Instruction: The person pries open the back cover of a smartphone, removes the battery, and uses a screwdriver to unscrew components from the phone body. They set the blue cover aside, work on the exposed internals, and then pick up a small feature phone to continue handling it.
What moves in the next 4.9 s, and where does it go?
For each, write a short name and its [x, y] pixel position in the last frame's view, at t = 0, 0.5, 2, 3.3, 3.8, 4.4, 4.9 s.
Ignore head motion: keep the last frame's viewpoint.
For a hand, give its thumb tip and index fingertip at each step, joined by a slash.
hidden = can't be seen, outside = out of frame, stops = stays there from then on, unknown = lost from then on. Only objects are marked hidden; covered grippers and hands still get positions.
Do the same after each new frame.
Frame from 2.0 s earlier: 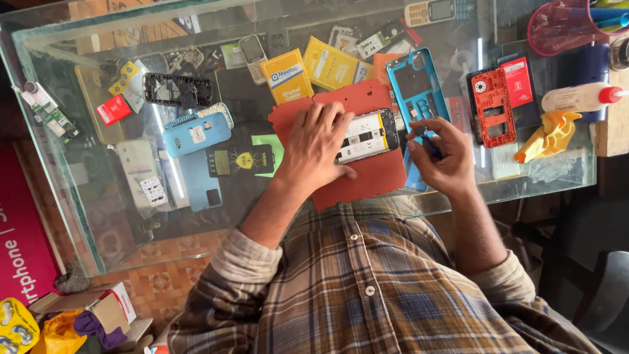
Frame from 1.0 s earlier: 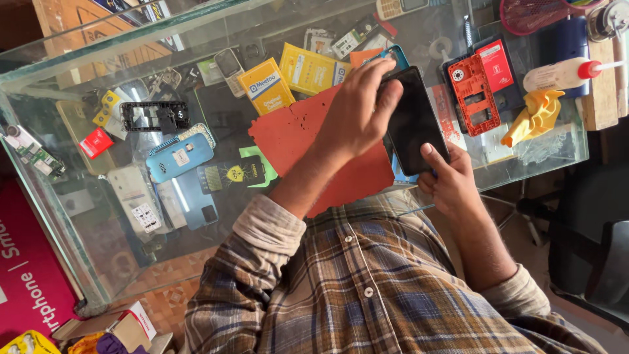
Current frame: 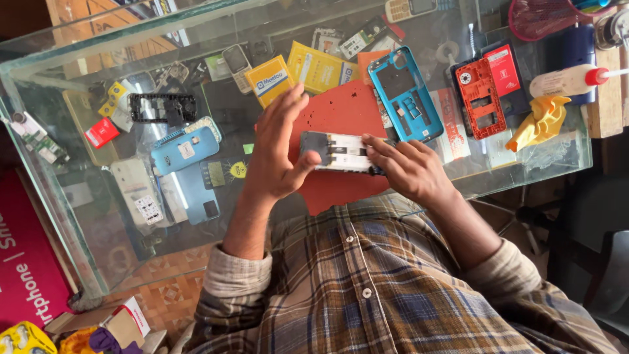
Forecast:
opened smartphone body: [344, 153] [323, 151] [310, 150] stops
blue screwdriver: [400, 157] [366, 141] hidden [298, 176] [317, 125] [298, 134] hidden
black motherboard cover plate: [313, 148] [299, 157] [288, 162] stops
left hand: [321, 156]/[303, 94] [321, 177]/[285, 129] [290, 167]/[268, 141] [302, 172]/[270, 139] [312, 179]/[271, 140] stops
right hand: [384, 163]/[376, 153] [383, 154]/[365, 133] [309, 191]/[309, 193] [303, 182]/[296, 166] [313, 141]/[326, 110] [299, 141]/[299, 118] [293, 154]/[282, 145]

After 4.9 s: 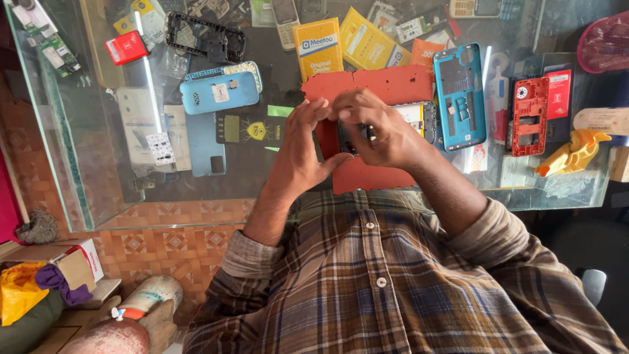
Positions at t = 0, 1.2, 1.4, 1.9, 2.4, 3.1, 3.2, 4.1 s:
blue screwdriver: hidden [349, 107] [355, 101] [346, 132] [338, 158] [416, 122] [412, 123] [409, 109]
left hand: [350, 157]/[321, 103] [352, 158]/[317, 97] [352, 159]/[318, 97] [351, 158]/[319, 96] [338, 153]/[321, 98] [357, 159]/[339, 103] [358, 159]/[339, 103] [358, 156]/[360, 104]
right hand: [345, 126]/[348, 113] [356, 117]/[350, 90] [350, 113]/[358, 80] [356, 124]/[346, 104] [352, 159]/[329, 149] [401, 125]/[417, 113] [399, 126]/[415, 114] [397, 111]/[405, 99]

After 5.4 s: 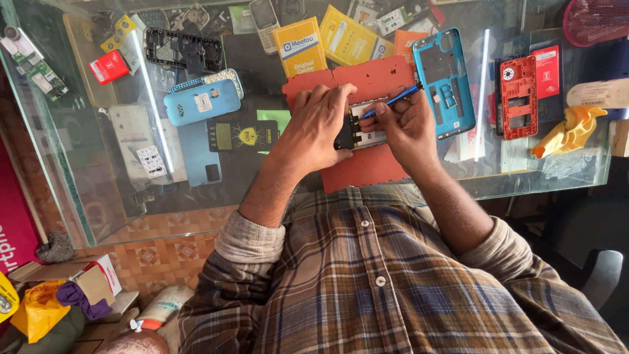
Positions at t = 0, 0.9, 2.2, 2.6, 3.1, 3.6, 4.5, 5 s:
opened smartphone body: [368, 125] [397, 122] [459, 123] [427, 111] [386, 128] [383, 129] [379, 148] [382, 153]
blue screwdriver: [392, 100] [418, 165] [484, 161] [441, 177] [399, 163] [414, 103] [390, 131] [389, 132]
black motherboard cover plate: [345, 131] [364, 125] hidden hidden [346, 132] [346, 131] [348, 129] hidden
left hand: [350, 157]/[353, 89] [370, 150]/[367, 99] [474, 150]/[479, 46] [368, 91]/[372, 33] [364, 156]/[331, 109] [359, 142]/[331, 102] [355, 142]/[338, 103] [346, 127]/[349, 112]
right hand: [379, 104]/[387, 92] [409, 162]/[415, 124] [455, 153]/[462, 175] [442, 155]/[446, 143] [411, 155]/[399, 133] [419, 115]/[416, 101] [397, 148]/[397, 131] [396, 147]/[395, 132]

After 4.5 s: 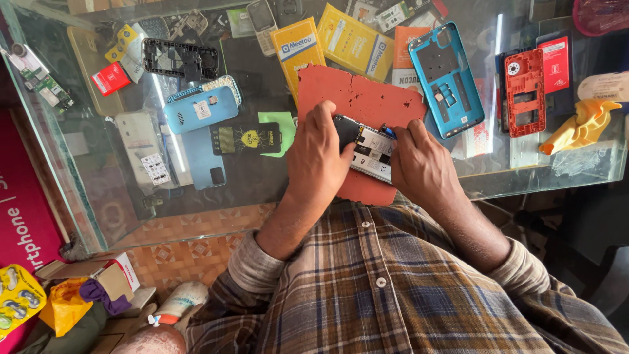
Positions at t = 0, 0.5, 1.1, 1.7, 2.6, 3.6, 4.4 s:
opened smartphone body: [374, 152] [378, 157] [382, 158] [376, 161] [367, 158] [362, 161] [362, 162]
blue screwdriver: [389, 132] [388, 133] [388, 134] [365, 135] [356, 140] [340, 122] hidden
black motherboard cover plate: [346, 132] hidden hidden hidden [337, 137] [335, 142] [333, 144]
left hand: [353, 144]/[333, 106] [345, 129]/[347, 114] [349, 134]/[356, 128] [345, 137]/[351, 126] [344, 156]/[317, 120] [345, 155]/[319, 121] [343, 154]/[311, 127]
right hand: [396, 149]/[396, 132] [395, 148]/[394, 133] [396, 153]/[394, 136] [364, 143]/[361, 127] [362, 144]/[353, 124] [344, 130]/[354, 118] [341, 128]/[338, 119]

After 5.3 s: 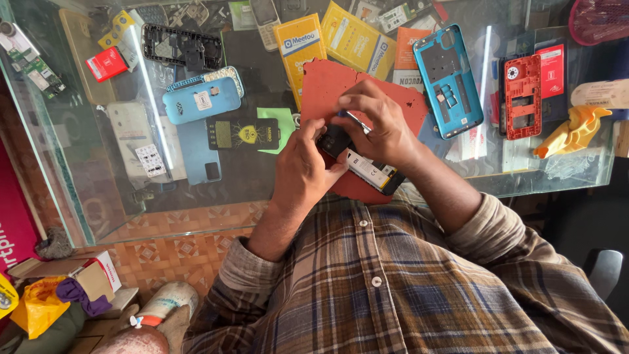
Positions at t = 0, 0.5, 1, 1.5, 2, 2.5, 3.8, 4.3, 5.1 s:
opened smartphone body: [364, 158] [363, 153] [367, 151] [368, 155] [375, 154] [368, 140] [337, 135] [351, 140] [355, 147]
blue screwdriver: [343, 112] [374, 91] [471, 87] [534, 94] [509, 86] hidden [507, 89] stops
teal phone back cover: [447, 81] [447, 81] [447, 81] [447, 81] [447, 81] [465, 63] [478, 64] stops
black motherboard cover plate: [334, 140] [338, 131] [375, 116] [412, 100] [448, 85] [458, 74] [473, 69] stops
left hand: [344, 152]/[320, 121] [343, 151]/[319, 116] [323, 131]/[323, 118] [440, 96]/[457, 74] [375, 168]/[388, 98] [358, 162]/[345, 104] [336, 142]/[337, 120] [345, 148]/[346, 124] [329, 154]/[353, 129]
right hand: [333, 123]/[339, 101] [367, 105]/[400, 69] [448, 102]/[516, 55] [500, 107]/[578, 76] [500, 102]/[504, 100] [443, 103]/[469, 68] [370, 134]/[373, 120] [366, 129]/[367, 120] [365, 138]/[373, 131]

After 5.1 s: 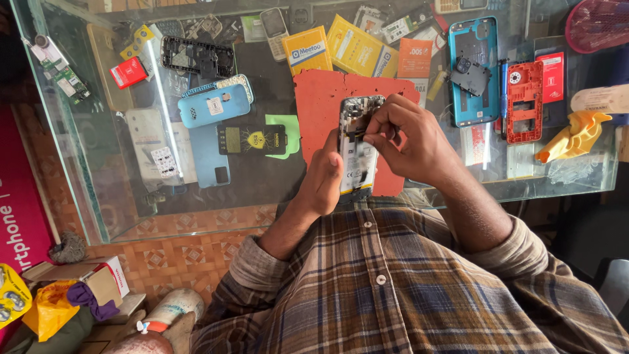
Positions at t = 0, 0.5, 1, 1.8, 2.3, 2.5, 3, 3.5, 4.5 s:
opened smartphone body: [359, 149] [357, 142] [361, 146] [360, 152] [368, 148] [370, 144] [390, 112] [370, 134] [357, 146]
left hand: [333, 155]/[357, 133] [369, 179]/[357, 128] [367, 177]/[347, 127] [347, 151]/[357, 129] [342, 152]/[355, 128] [328, 137]/[348, 122] [356, 151]/[333, 100] [341, 167]/[329, 103] [354, 167]/[353, 124]
right hand: [368, 141]/[376, 134] [394, 143]/[394, 142] [379, 143]/[380, 131] [400, 132]/[405, 126] [398, 134]/[404, 93] [400, 126]/[401, 105] [424, 122]/[440, 112] [408, 116]/[410, 95] [384, 135]/[375, 114]

